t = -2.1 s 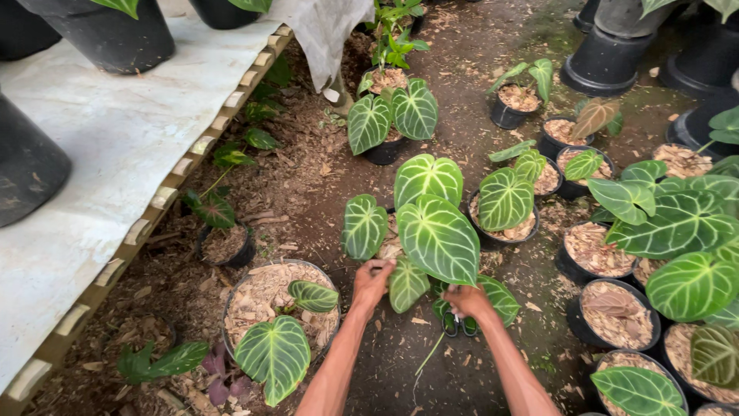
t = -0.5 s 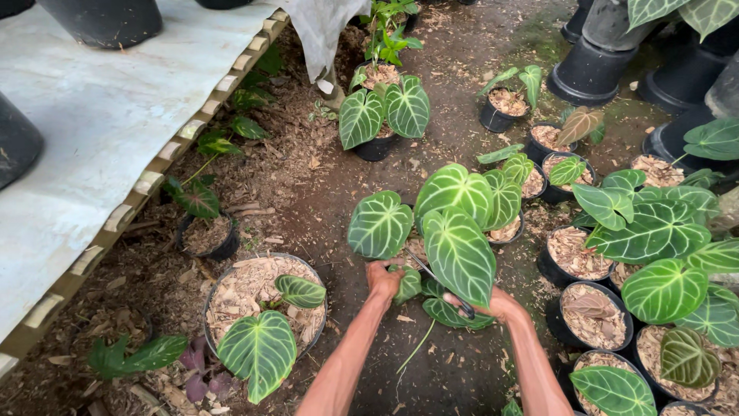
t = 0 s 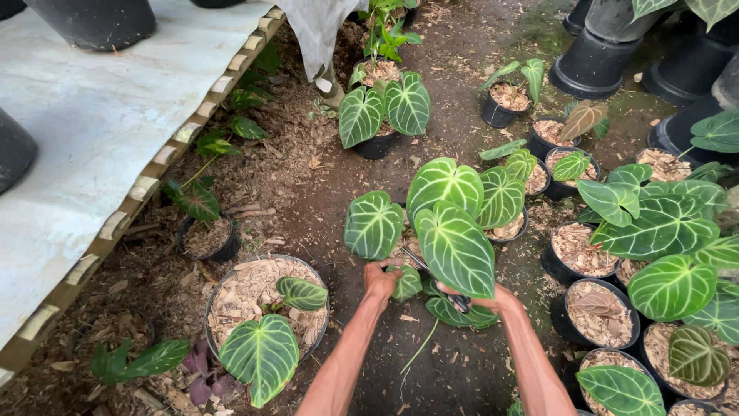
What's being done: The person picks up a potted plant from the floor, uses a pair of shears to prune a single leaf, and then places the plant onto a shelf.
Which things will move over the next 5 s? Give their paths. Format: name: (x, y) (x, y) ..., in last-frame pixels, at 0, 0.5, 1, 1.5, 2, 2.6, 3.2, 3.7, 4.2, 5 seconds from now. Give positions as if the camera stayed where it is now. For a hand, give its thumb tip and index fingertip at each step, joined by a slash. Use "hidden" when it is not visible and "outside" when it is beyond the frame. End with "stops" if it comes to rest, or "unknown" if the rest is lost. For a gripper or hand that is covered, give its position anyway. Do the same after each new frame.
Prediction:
potted anthurium with three large veined leaves: (419, 235) (407, 230) (401, 226) (400, 225) (385, 226) (388, 252) (387, 264) (368, 269) (376, 273) (387, 266)
black-handled shears: (448, 291) (455, 290) (463, 288) (486, 301) (470, 298) (452, 307) (457, 311) stops
small pale green leaf: (405, 282) (400, 284) (388, 301) (390, 318) stops
left hand: (402, 274)/(401, 262) (396, 275)/(396, 264) (396, 269)/(387, 266) (384, 262)/(369, 258) (361, 245)/(360, 241) (367, 246)/(367, 239) (373, 245)/(376, 237) (365, 255)/(367, 249) (366, 256)/(369, 250) (405, 256)/(392, 226)
right hand: (440, 289)/(445, 276) (442, 278)/(436, 276) (441, 283)/(435, 276) (473, 303)/(463, 293) (462, 305)/(459, 295) (459, 312)/(460, 302) (458, 232)/(436, 246) (419, 243)/(406, 251) (443, 260)/(435, 239) (447, 270)/(444, 212)

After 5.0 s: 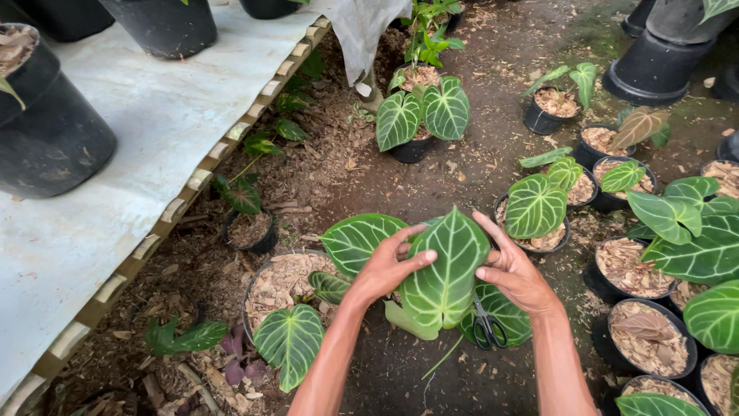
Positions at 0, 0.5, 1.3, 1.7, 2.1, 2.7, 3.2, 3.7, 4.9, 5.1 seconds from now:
potted anthurium with three large veined leaves: (416, 266) (410, 264) (417, 266) (438, 215) (424, 216) (414, 211) (420, 225) (455, 238) (514, 139) (540, 125)
black-handled shears: (485, 321) (485, 321) (485, 321) (485, 321) (485, 321) (479, 304) (479, 309) (482, 301) stops
left hand: (434, 257)/(422, 227) (417, 252)/(412, 233) (370, 223)/(371, 219) (401, 245)/(395, 250) (408, 261)/(390, 253) (392, 251)/(383, 245) (388, 243)/(395, 247) (402, 240)/(402, 233) (446, 170)/(439, 155) (459, 144)/(455, 129)
right hand: (476, 274)/(477, 216) (448, 254)/(457, 229) (459, 280)/(454, 273) (450, 257)/(448, 257) (425, 263)/(428, 266) (491, 323)/(489, 317) (485, 338)/(494, 314) (479, 269)/(486, 260) (509, 183)/(518, 179) (536, 164)/(535, 159)

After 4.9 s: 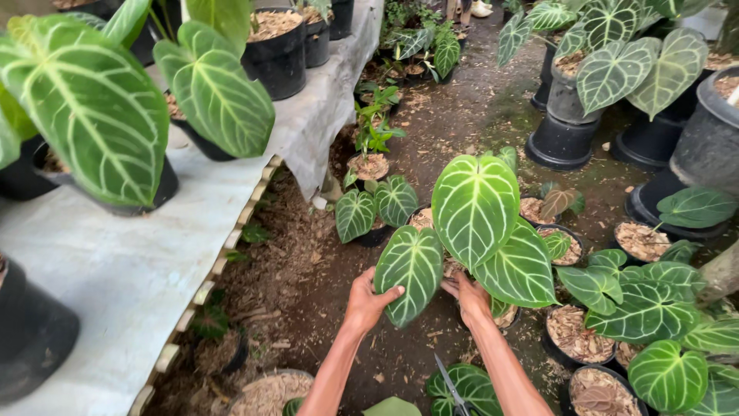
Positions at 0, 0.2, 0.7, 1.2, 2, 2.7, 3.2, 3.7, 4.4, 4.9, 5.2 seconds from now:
potted anthurium with three large veined leaves: (456, 243) (475, 231) (543, 206) (666, 211) outside outside outside outside outside outside outside
left hand: (402, 287)/(394, 272) (409, 263)/(405, 247) (447, 224)/(444, 222) (498, 216)/(523, 244) outside outside outside outside outside outside outside
right hand: (460, 274)/(468, 267) (480, 256)/(479, 248) (533, 238)/(547, 235) (662, 233)/(693, 229) outside outside outside outside outside outside outside

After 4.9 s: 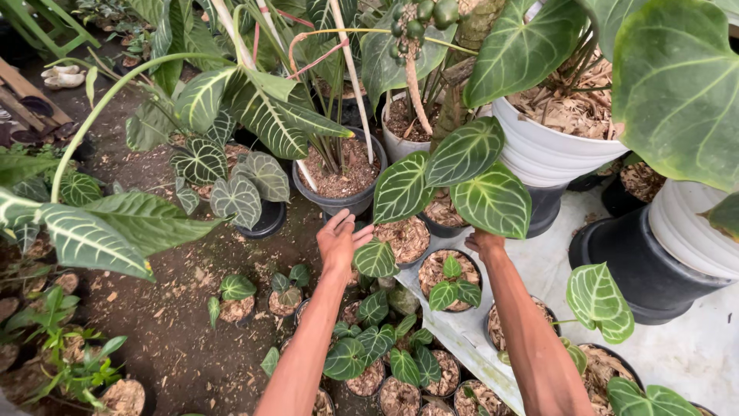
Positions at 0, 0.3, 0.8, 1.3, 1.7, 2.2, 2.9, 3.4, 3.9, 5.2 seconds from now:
small potted anthurium with one heart-shaped leaf: outside outside outside outside outside outside outside (303, 414) (372, 381) (613, 227)
left hand: (351, 221)/(347, 211) (354, 238)/(355, 227) (314, 312)/(329, 295) outside outside outside outside outside outside (611, 272)/(609, 255)
right hand: (473, 218)/(475, 219) (482, 215)/(497, 207) (447, 245)/(462, 232) (370, 320)/(376, 299) (317, 393)/(319, 373) outside/(335, 413) outside/(327, 408) (338, 406)/(341, 391) (408, 391)/(405, 368) (612, 254)/(608, 246)

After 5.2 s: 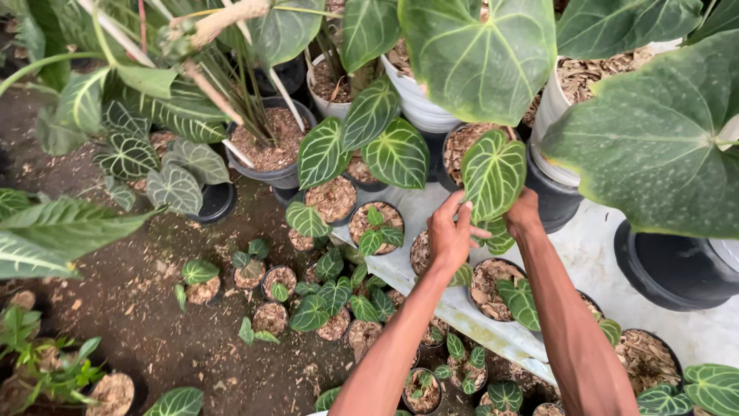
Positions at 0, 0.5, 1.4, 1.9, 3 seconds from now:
small potted anthurium with one heart-shaped leaf: (487, 165) (462, 184) (438, 190) stops
left hand: (470, 205)/(472, 192) (446, 211)/(450, 206) (414, 218)/(413, 202) (392, 228)/(391, 216) outside/(190, 386)
right hand: (498, 187)/(497, 181) (480, 198)/(479, 199) (455, 208)/(455, 205) (473, 185)/(488, 178) (248, 306)/(251, 285)

